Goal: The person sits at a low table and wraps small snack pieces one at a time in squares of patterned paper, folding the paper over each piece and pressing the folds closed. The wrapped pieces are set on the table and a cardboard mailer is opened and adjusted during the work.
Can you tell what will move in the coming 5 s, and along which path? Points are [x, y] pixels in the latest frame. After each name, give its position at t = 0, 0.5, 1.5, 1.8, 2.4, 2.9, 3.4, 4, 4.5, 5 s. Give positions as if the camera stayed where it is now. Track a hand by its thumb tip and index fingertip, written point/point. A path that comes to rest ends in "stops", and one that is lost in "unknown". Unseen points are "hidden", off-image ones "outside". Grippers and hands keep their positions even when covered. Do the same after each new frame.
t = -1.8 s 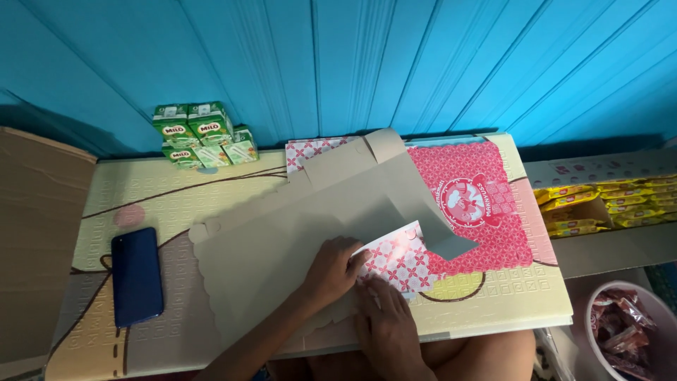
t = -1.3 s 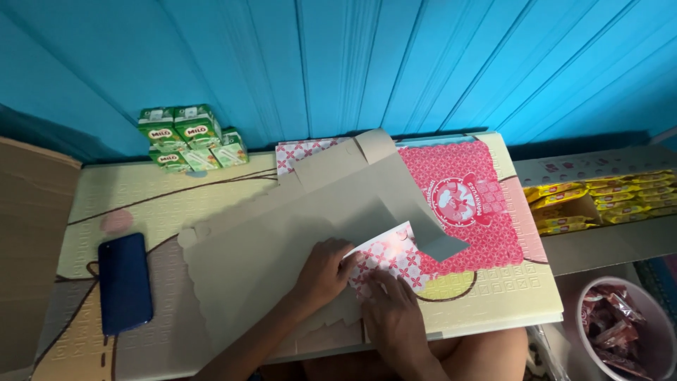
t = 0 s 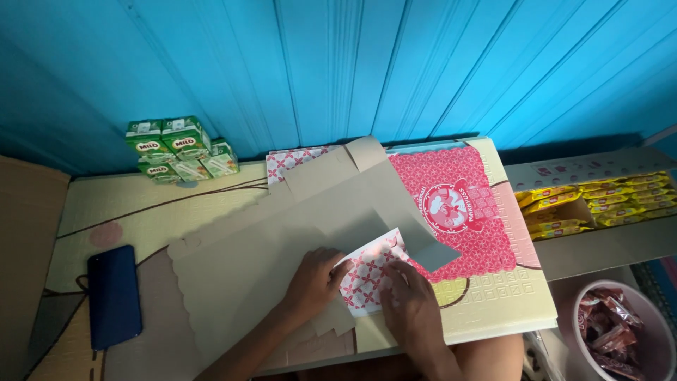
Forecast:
right hand: [385, 290]/[385, 269] [390, 290]/[389, 273] [364, 306]/[364, 288] [364, 308]/[366, 285] [364, 309]/[365, 285] [354, 318]/[356, 319] [343, 326]/[341, 294] [356, 317]/[353, 292] [371, 308]/[367, 284] [387, 293]/[387, 274]

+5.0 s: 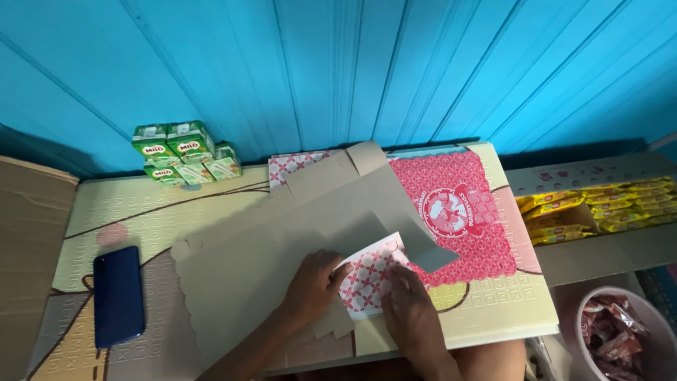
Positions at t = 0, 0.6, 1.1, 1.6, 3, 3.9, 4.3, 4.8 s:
flat cardboard box blank with pink patterned side: [311, 247] [310, 249] [309, 253] [313, 256] [346, 280] [337, 293] stops
left hand: [349, 271]/[339, 272] [347, 272]/[339, 272] [353, 298]/[343, 297] [361, 342]/[370, 297] [350, 333]/[359, 310] [353, 283]/[351, 231] [363, 287]/[356, 236] [360, 283]/[363, 242]
right hand: [386, 295]/[386, 275] [386, 296]/[389, 271] [384, 299]/[408, 261] [379, 297]/[412, 257] [393, 221]/[388, 173] [362, 238]/[359, 218] [364, 251]/[356, 232] [371, 253]/[361, 235]

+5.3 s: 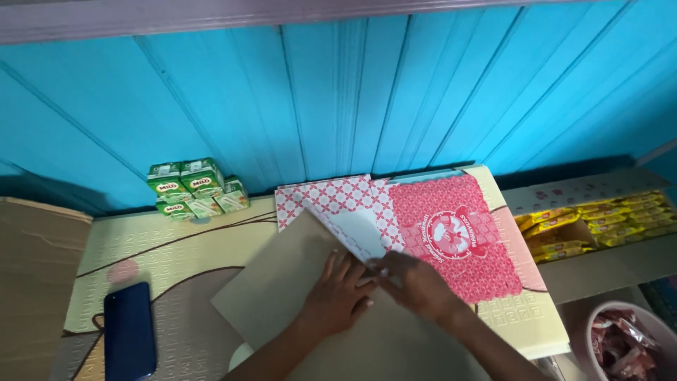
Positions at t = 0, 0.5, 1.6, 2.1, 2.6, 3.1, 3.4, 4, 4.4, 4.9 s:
left hand: [369, 301]/[377, 275] [364, 297]/[377, 272] [381, 308]/[388, 280] [380, 308]/[388, 277] [381, 308]/[385, 279] [381, 308]/[386, 281] [382, 308]/[386, 280] [383, 307]/[386, 283] [380, 309]/[389, 279] [379, 312]/[393, 281]
right hand: [382, 279]/[372, 265] [422, 278]/[420, 259] [396, 289]/[395, 272] [404, 265]/[404, 244] [392, 276]/[388, 259] [390, 261]/[389, 253] [390, 262]/[390, 256] [390, 276]/[383, 266] [399, 283]/[394, 273] [407, 284]/[406, 274]

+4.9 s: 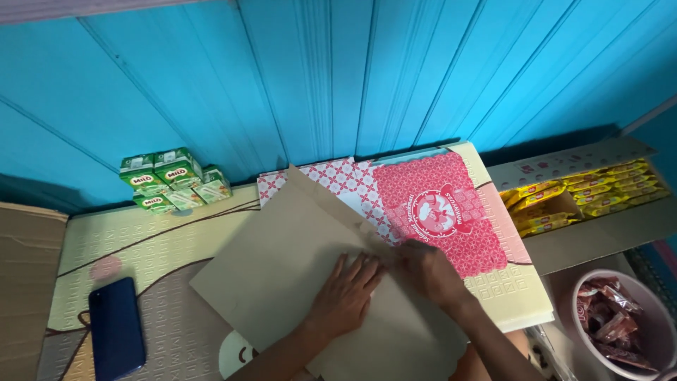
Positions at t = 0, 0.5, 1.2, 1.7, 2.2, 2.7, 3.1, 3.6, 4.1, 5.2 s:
flat cardboard box blank with pink patterned side: [331, 300] [333, 300] [348, 291] [356, 288] [355, 289] [357, 287] [354, 286] [353, 285] [355, 284] [349, 285]
right hand: [396, 267]/[394, 257] [386, 276]/[384, 264] [400, 289]/[396, 273] [397, 252]/[396, 254] [386, 249]/[402, 261] [407, 264]/[411, 270] [400, 254]/[395, 245] [387, 249]/[397, 254] [405, 259]/[408, 261] [381, 245]/[399, 249]

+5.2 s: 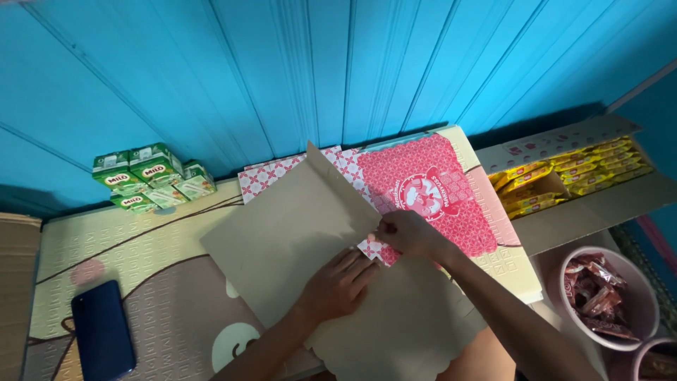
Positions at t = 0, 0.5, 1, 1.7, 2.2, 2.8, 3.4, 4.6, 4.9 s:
flat cardboard box blank with pink patterned side: [340, 277] [314, 283] [307, 290] [308, 292] [309, 293] [308, 293] [318, 295] [433, 271] [408, 264]
left hand: [365, 282]/[377, 264] [345, 281]/[352, 262] [356, 280]/[357, 256] [356, 283]/[359, 259] [355, 283]/[359, 259] [360, 279]/[355, 254] [358, 287]/[362, 260] [391, 346]/[395, 298] [363, 330]/[357, 278]
right hand: [372, 236]/[390, 239] [368, 232]/[362, 229] [372, 250]/[367, 236] [373, 245]/[368, 231] [376, 245]/[370, 231] [383, 252]/[372, 236] [385, 272]/[380, 257] [511, 275]/[507, 259] [460, 315]/[453, 308]

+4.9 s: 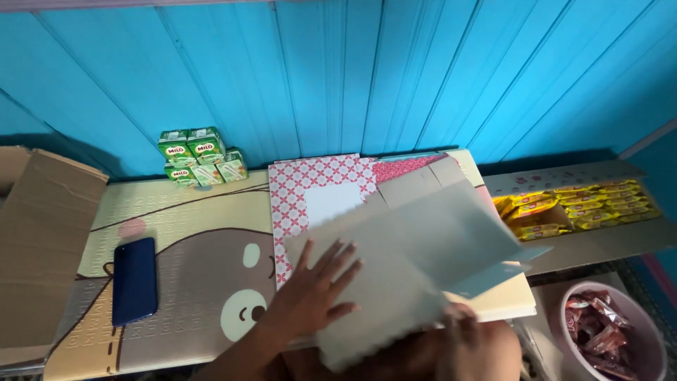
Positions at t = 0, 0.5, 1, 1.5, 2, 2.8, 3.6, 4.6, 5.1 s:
flat cardboard box blank with pink patterned side: [407, 254] [375, 221] [366, 221] [363, 219] [364, 217] [366, 219] [359, 218] stops
left hand: [359, 307]/[360, 261] [355, 293]/[358, 264] [379, 283]/[378, 274] [370, 266]/[370, 262] [368, 264]/[369, 261] [364, 265]/[370, 256] [379, 265]/[389, 238] [392, 248]/[377, 258] [395, 250]/[379, 258]
right hand: [452, 314]/[447, 309] [385, 289]/[393, 276] [391, 295]/[405, 265] [370, 298]/[377, 273] [365, 298]/[371, 272] [365, 297]/[372, 269] [387, 312]/[387, 285] [392, 280]/[399, 264] [416, 273]/[423, 255]

